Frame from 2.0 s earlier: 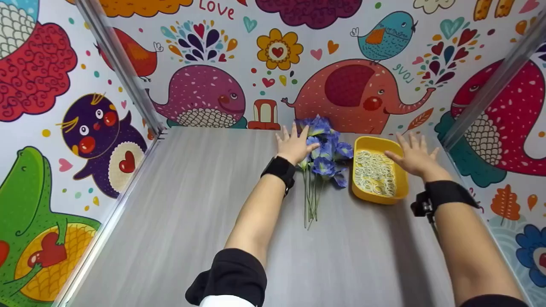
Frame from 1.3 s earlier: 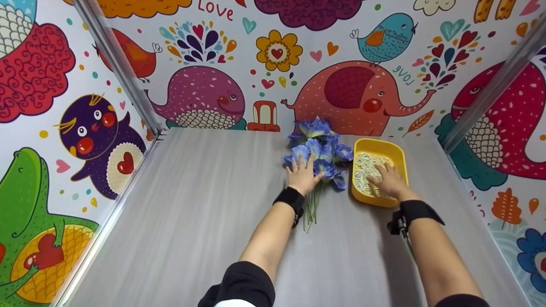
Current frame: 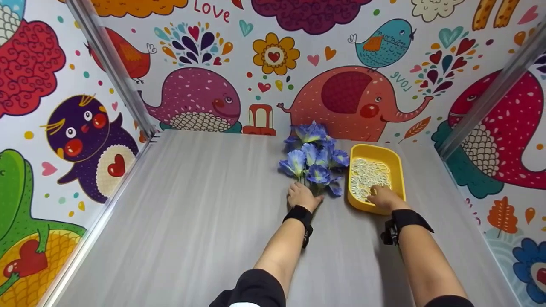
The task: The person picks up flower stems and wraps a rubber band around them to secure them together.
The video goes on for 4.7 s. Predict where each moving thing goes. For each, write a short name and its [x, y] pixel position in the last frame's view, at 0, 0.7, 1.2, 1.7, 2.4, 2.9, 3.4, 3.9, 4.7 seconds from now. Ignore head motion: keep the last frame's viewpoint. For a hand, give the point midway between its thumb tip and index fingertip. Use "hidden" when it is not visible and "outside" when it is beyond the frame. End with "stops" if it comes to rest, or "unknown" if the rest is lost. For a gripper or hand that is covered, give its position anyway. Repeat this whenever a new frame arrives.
bunch of blue flowers: [313, 171] [313, 171] [313, 168] [313, 167] [286, 157] [255, 180] [242, 183] stops

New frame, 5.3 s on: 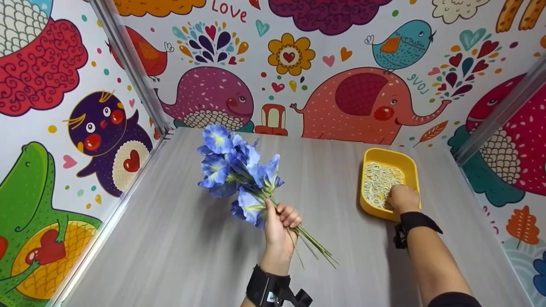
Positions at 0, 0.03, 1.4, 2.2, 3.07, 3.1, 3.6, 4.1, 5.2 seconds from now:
bunch of blue flowers: [251, 185] [251, 185] [251, 182] [257, 177] [260, 182] [261, 182] [267, 183] [274, 183] [280, 183]
white rubber band: hidden hidden [412, 171] [407, 191] [347, 255] [347, 255] [337, 246] [326, 233] [342, 216]
left hand: [272, 209] [271, 209] [274, 207] [281, 208] [282, 208] [282, 208] [287, 210] [294, 211] [301, 216]
right hand: [389, 206] [389, 205] [407, 175] [410, 198] [352, 257] [351, 257] [341, 248] [328, 234] [360, 194]

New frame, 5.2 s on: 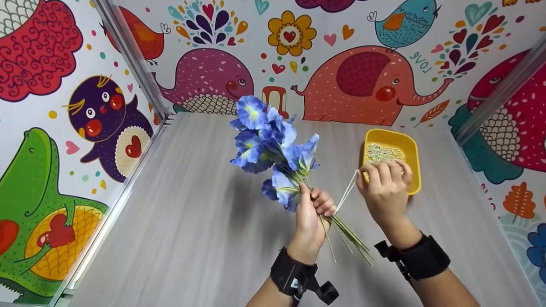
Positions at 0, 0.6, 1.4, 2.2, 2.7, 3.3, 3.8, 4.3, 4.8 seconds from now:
bunch of blue flowers: [284, 164] [285, 165] [285, 169] [262, 159] [268, 156] [286, 150] [295, 151] stops
white rubber band: [346, 194] [349, 199] [348, 196] [325, 195] [329, 198] [341, 201] [355, 196] stops
left hand: [306, 194] [306, 197] [306, 196] [290, 170] [298, 171] [316, 179] [319, 186] [315, 186] [314, 186]
right hand: [363, 173] [366, 180] [360, 181] [326, 214] [331, 217] [356, 192] [386, 180] [403, 175] [389, 175]

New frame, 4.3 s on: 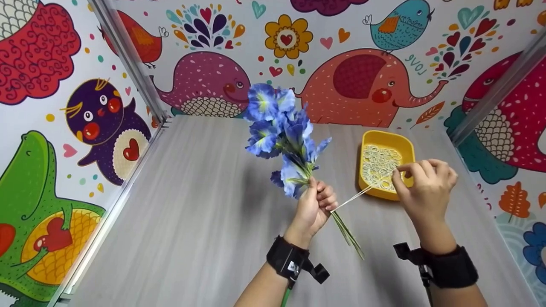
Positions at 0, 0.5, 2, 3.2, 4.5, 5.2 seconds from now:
bunch of blue flowers: [294, 153] [295, 154] [272, 160] [289, 164] [279, 150] [279, 154]
white rubber band: [354, 197] [352, 197] [330, 199] [350, 195] [337, 197] [347, 201]
left hand: [313, 187] [312, 187] [305, 179] [313, 188] [313, 178] [312, 185]
right hand: [399, 175] [386, 176] [334, 216] [368, 183] [343, 209] [369, 196]

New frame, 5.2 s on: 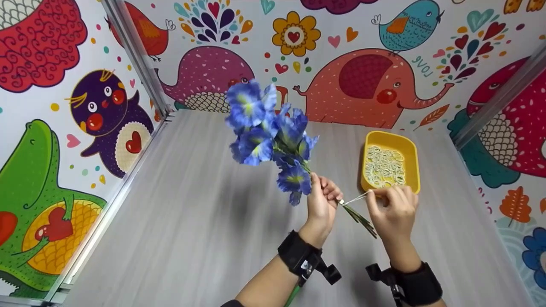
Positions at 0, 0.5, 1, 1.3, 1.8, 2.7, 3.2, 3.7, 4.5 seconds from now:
bunch of blue flowers: [284, 151] [281, 149] [278, 149] [278, 149] [300, 150] [310, 156] [306, 153] [305, 151] [287, 139]
white rubber band: [352, 200] [354, 203] [353, 205] [351, 204] [351, 208] [355, 206] [348, 208] [344, 208] [308, 196]
left hand: [316, 183] [315, 179] [314, 179] [314, 179] [324, 180] [331, 188] [327, 184] [326, 183] [299, 170]
right hand: [373, 196] [381, 217] [379, 223] [378, 223] [363, 216] [367, 195] [355, 212] [351, 210] [388, 161]

